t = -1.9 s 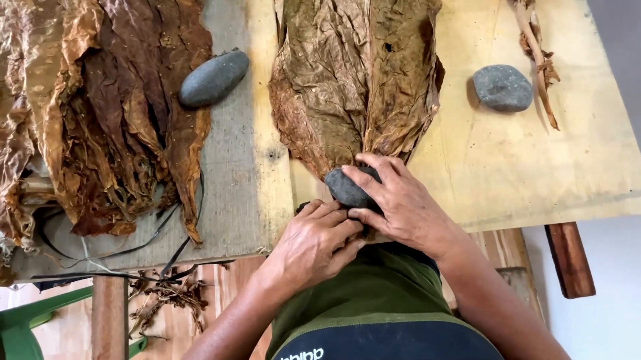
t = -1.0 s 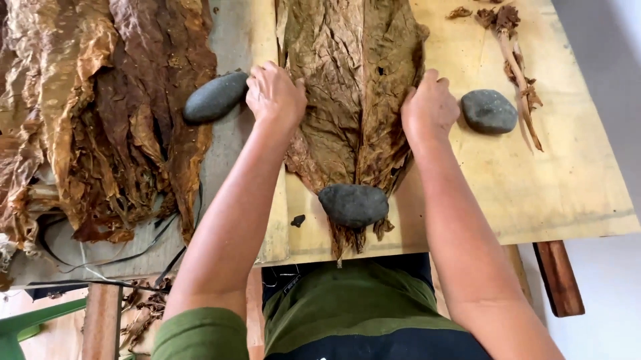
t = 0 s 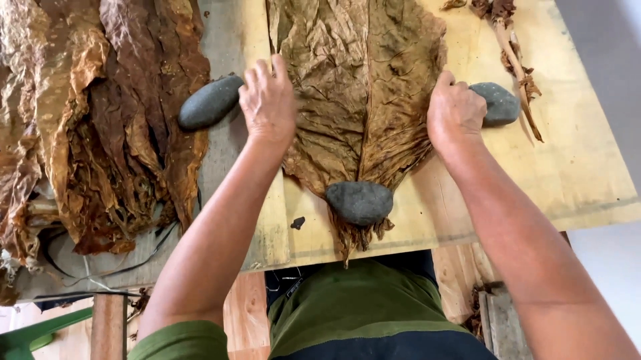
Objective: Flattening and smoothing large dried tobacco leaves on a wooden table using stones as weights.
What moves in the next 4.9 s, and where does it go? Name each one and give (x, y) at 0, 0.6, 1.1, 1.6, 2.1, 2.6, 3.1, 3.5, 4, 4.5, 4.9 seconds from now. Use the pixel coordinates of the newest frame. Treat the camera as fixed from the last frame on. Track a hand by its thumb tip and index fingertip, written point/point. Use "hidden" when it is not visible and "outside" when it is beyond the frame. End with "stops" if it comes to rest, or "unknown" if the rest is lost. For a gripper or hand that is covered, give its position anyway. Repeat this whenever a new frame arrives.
flat light gray speckled stone: (496, 104) (496, 104) (496, 104) (496, 104) (496, 104) (496, 104) (496, 104) (496, 104) (481, 100) (493, 102) (484, 102)
broad olive-tan tobacco leaf: (363, 88) (352, 80) (360, 78) (350, 75) (340, 84) (338, 79) (337, 77) (343, 74) stops
left hand: (277, 97)/(273, 62) (354, 97)/(349, 62) (324, 13)/outside outside (247, 29)/(245, 2) (281, 77)/(261, 74) (243, 99)/(245, 98) (334, 101)/(351, 68) (407, 143)/(407, 94) (405, 141)/(399, 88) (404, 138)/(421, 110)
right hand: (446, 103)/(449, 85) (371, 53)/(382, 27) (381, 54)/(394, 31) (374, 49)/(388, 16) (368, 56)/(378, 31) (368, 61)/(378, 38) (370, 60)/(380, 38) (386, 47)/(390, 30) (465, 118)/(474, 82) (412, 135)/(426, 103) (461, 122)/(478, 83)

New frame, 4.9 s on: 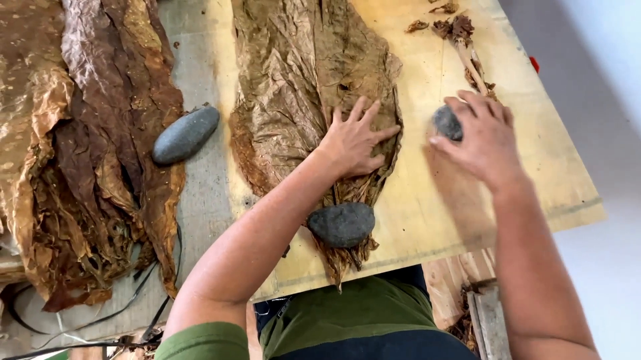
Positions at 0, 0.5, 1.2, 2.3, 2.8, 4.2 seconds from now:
flat light gray speckled stone: (453, 122) (393, 98) (396, 102) stops
long oval gray stone: (186, 135) (186, 135) (186, 135) (258, 130) (270, 128) (270, 128)
chunky blue-gray stone: hidden hidden outside outside outside (417, 32)
left hand: (381, 159)/(395, 131) (381, 160)/(397, 134) (263, 112)/(255, 95) (232, 117)/(222, 118) (239, 63)/(235, 62) outside
right hand: (433, 141)/(445, 103) (382, 120)/(381, 81) (210, 132)/(193, 100) (260, 154)/(254, 113) (295, 42)/(295, 34) (400, 43)/outside

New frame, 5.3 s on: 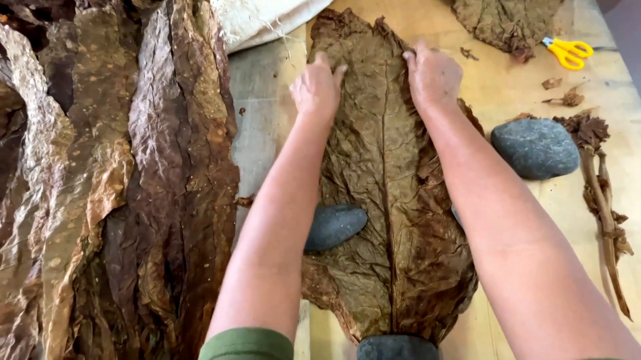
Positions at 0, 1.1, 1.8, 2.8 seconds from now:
dark gray stone: (397, 349) (397, 349) outside outside
chunky blue-gray stone: (535, 148) (535, 148) (535, 148) (406, 76)
broad olive-tan tobacco leaf: (389, 190) (374, 229) (388, 265) (379, 221)
left hand: (344, 70)/(330, 72) (275, 196)/(256, 196) (296, 312)/(291, 303) (285, 314)/(277, 320)
right hand: (406, 53)/(416, 60) (364, 254)/(361, 215) outside (394, 112)/(410, 58)

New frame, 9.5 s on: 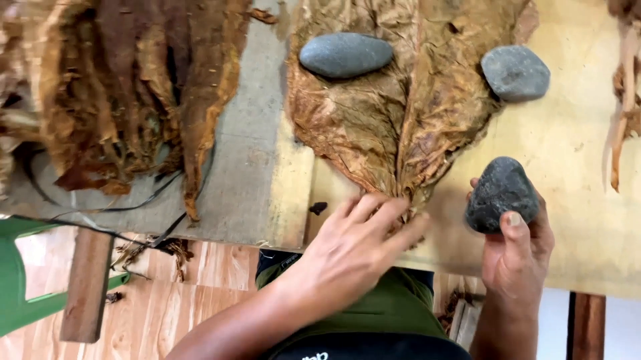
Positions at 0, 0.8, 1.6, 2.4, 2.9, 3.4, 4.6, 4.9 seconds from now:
dark gray stone: (501, 196) (389, 155) (386, 188) (395, 188) stops
broad olive-tan tobacco leaf: (409, 80) (411, 72) (414, 71) (426, 32) stops
reddish-brown tobacco leaf: (212, 75) (212, 75) (212, 75) (212, 75) outside outside outside outside
left hand: (390, 248)/(424, 226) (377, 226)/(396, 212) (384, 252)/(387, 233) (190, 134)/(175, 104) (214, 134)/(172, 100) (197, 102)/(196, 85) (384, 4)/(399, 30) (405, 37)/(417, 64)
right hand: (507, 215)/(515, 177) (378, 186)/(387, 136) (378, 220)/(380, 174) (582, 155)/(578, 134) (576, 160)/(566, 147) (584, 156)/(574, 145) (391, 102)/(397, 86) (423, 60)/(431, 44)

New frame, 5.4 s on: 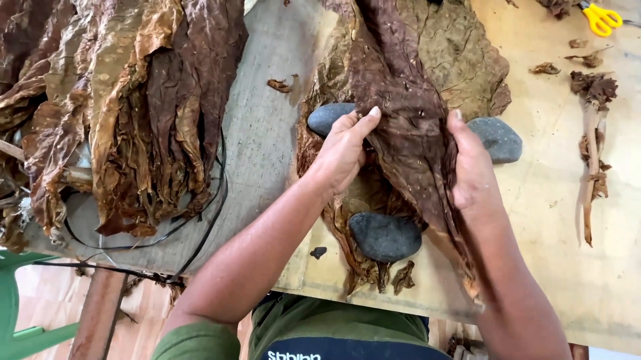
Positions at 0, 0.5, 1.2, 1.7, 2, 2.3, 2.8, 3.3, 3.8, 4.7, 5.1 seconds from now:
reddish-brown tobacco leaf: (406, 115) (401, 111) (424, 107) (416, 122) (433, 123) (436, 115) (390, 120) (386, 125) (398, 129) (421, 113) (453, 178)
left hand: (374, 112)/(378, 116) (385, 108)/(370, 113) (396, 113)/(393, 91) (396, 124)/(381, 114) (399, 127)/(380, 113) (413, 121)/(382, 83) (375, 114)/(377, 119) (354, 111)/(350, 122) (360, 103)/(363, 115) (340, 79)/(336, 70) (386, 207)/(382, 192)
right hand: (444, 112)/(424, 110) (435, 116)/(426, 126) (437, 133)/(432, 119) (465, 126)/(451, 120) (504, 115)/(493, 104) (475, 129)/(469, 116) (404, 151)/(429, 125) (423, 136)/(430, 106) (443, 122)/(442, 119) (542, 102)/(544, 100) (563, 153)/(556, 144)

